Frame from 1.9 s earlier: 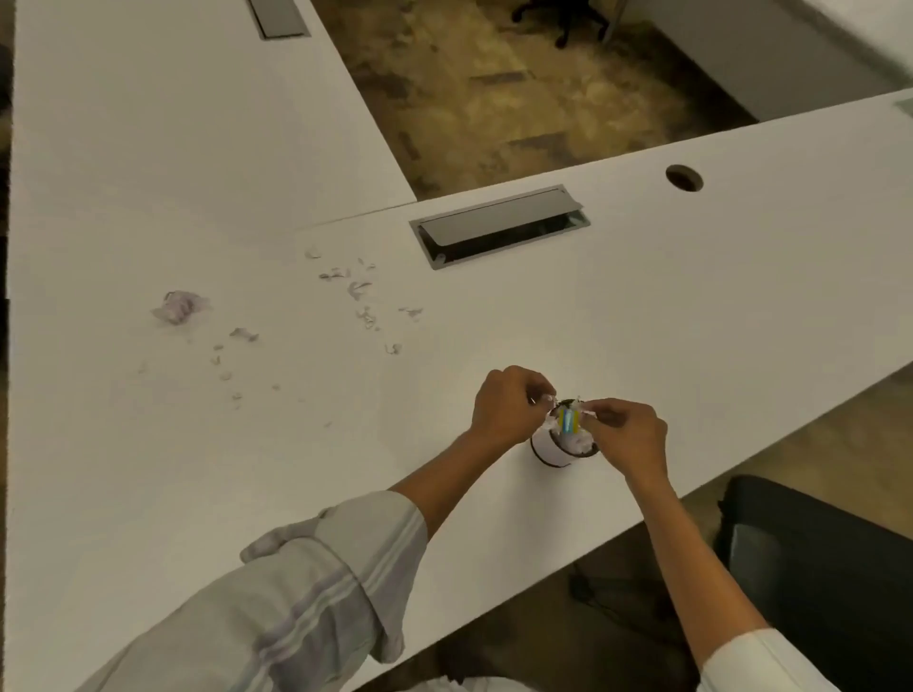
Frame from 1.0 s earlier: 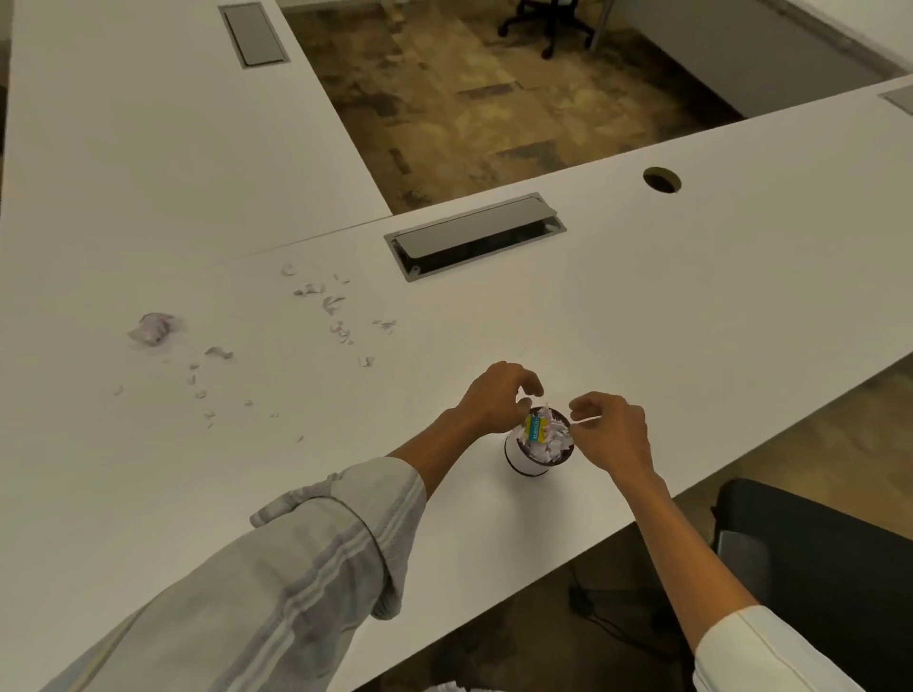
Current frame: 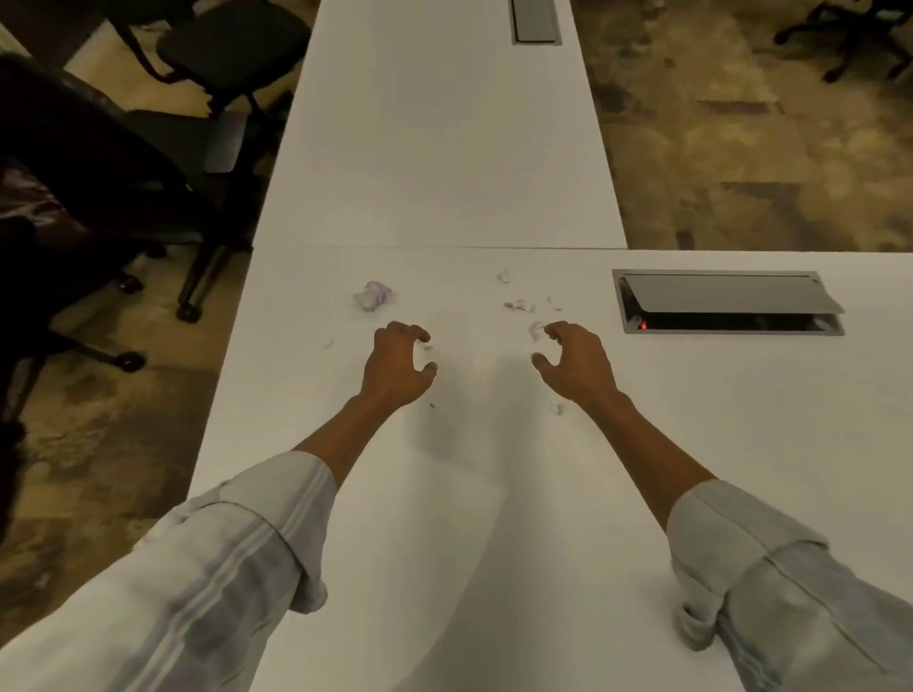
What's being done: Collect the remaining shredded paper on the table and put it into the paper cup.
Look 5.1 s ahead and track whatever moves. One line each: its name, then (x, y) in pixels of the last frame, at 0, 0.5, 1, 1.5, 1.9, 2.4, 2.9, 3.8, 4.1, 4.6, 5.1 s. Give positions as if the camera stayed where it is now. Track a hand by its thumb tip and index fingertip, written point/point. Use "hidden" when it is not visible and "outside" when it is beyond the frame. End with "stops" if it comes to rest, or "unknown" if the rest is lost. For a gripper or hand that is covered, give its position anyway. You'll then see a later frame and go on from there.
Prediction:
crumpled paper wad: (372, 295) (372, 295) (389, 289) (421, 336) (463, 353) (538, 383) (750, 542) (783, 611) (779, 601) (757, 600) (761, 604)
bunch of shredded paper: (529, 314) (529, 314) (531, 313) (530, 337) (539, 373) (634, 437) (840, 620) (854, 654) (836, 648) hidden hidden
left hand: (436, 365)/(425, 340) (415, 313)/(375, 263) (438, 334)/(404, 288) (414, 351)/(425, 336) (425, 362)/(429, 361) (562, 388)/(548, 389) (783, 560)/(763, 554) (782, 622)/(791, 588) (785, 626)/(774, 589) (768, 585)/(760, 583) (761, 577)/(764, 553)
right hand: (535, 357)/(548, 330) (495, 298)/(500, 265) (531, 300)/(531, 303) (537, 365)/(527, 345) (552, 382)/(538, 381) (622, 436)/(617, 432) (806, 602)/(801, 584) (813, 644)/(821, 605) (815, 637)/(795, 608) (792, 618)/(797, 575) (782, 613)/(805, 593)

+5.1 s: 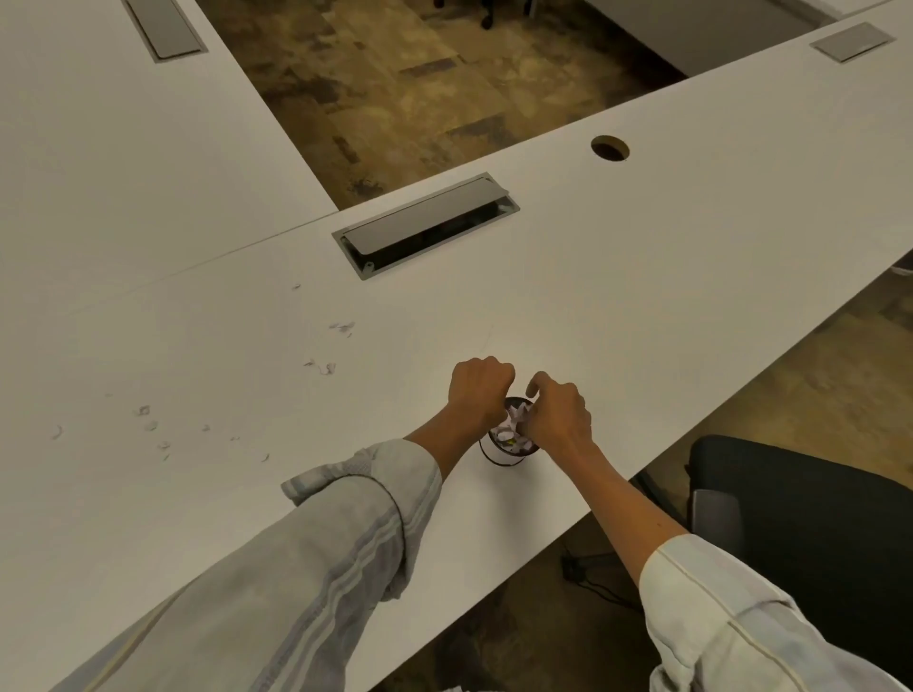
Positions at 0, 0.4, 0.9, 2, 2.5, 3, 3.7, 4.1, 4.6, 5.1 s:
small paper shreds: (332, 348) (332, 348) (332, 348) (332, 348) (279, 355) (276, 395) (271, 456) (272, 451) (400, 403) (538, 411)
small paper bits: (153, 425) (153, 425) (153, 425) (153, 425) (163, 424) (191, 437) (230, 454) (271, 431) (328, 398) (508, 404)
left hand: (500, 403)/(494, 385) (415, 358)/(391, 355) (187, 432)/(132, 412) (135, 403)/(88, 373) (181, 413)/(156, 405) (174, 454)/(156, 432) (230, 454)/(240, 427) (225, 473)/(230, 471) (345, 400)/(345, 396) (515, 411)/(516, 408)
right hand: (525, 420)/(532, 397) (515, 378)/(519, 362) (360, 361)/(363, 340) (305, 289)/(301, 275) (251, 356)/(264, 350) (319, 378)/(322, 364) (275, 486)/(261, 459) (274, 453)/(268, 454) (379, 406)/(376, 403) (539, 412)/(532, 410)

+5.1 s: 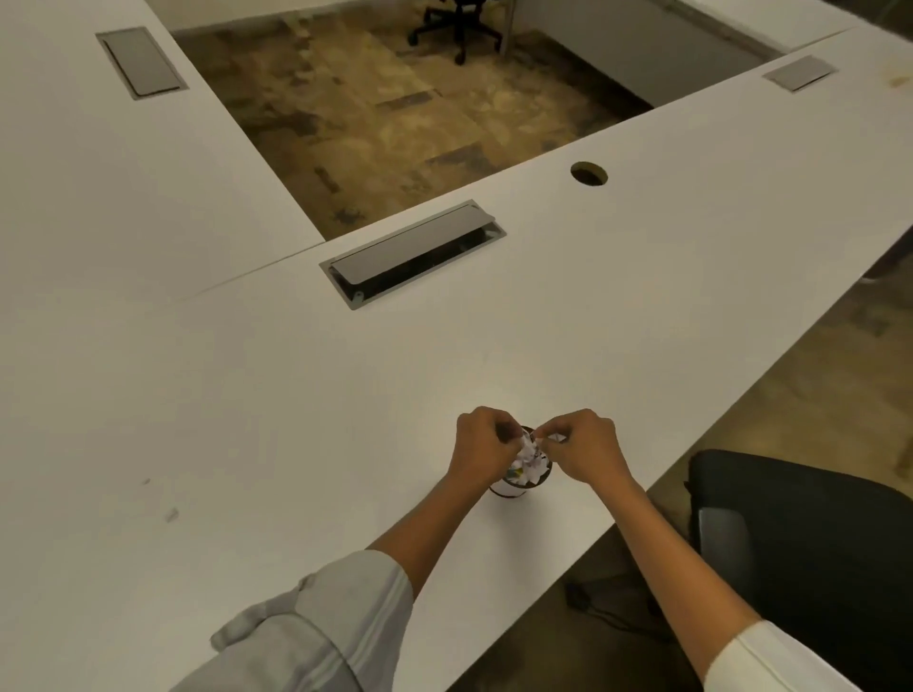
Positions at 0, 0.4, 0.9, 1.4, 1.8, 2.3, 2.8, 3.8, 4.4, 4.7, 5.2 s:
small paper scrap: (171, 515) (171, 515) (171, 515) (171, 515) (170, 511) (168, 505) (166, 499) (505, 440) hidden hidden hidden
left hand: (520, 440)/(521, 437) (505, 439)/(527, 411) (506, 433)/(515, 418) (397, 428)/(378, 404) (190, 516)/(152, 463) (177, 510)/(159, 481) (146, 549)/(157, 542) (506, 452)/(507, 442) (486, 432)/(487, 427) (476, 419)/(473, 419) (415, 436)/(417, 432)
right hand: (544, 440)/(536, 438) (550, 447)/(541, 427) (554, 434)/(552, 426) (450, 413)/(455, 402) (330, 452)/(322, 440) (225, 483)/(226, 463) (244, 509)/(238, 497) (545, 390)/(540, 385) (549, 424)/(541, 415) (533, 449)/(524, 431) (550, 407)/(551, 407)

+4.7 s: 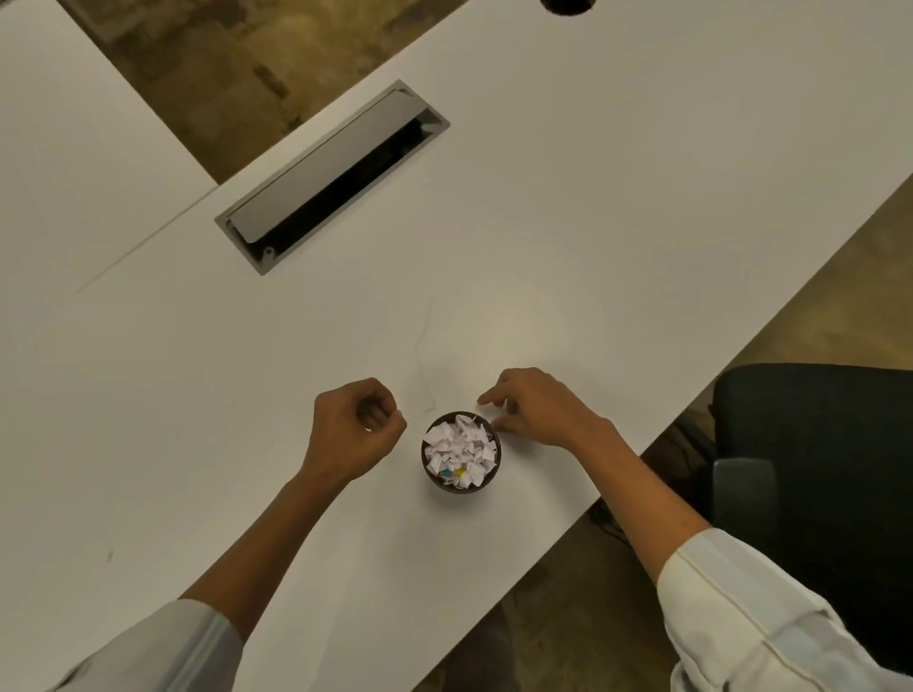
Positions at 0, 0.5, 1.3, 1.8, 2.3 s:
tiny paper fleck: (110, 556) (110, 556) (92, 572) (213, 509) (438, 465)
left hand: (396, 415)/(391, 417) (332, 439)/(329, 437) (114, 563)/(100, 566) (227, 504)/(227, 506) (459, 455)/(446, 459)
right hand: (491, 424)/(481, 402) (495, 382)/(497, 381) (467, 430)/(445, 416) (486, 414)/(460, 402) (510, 414)/(483, 404)

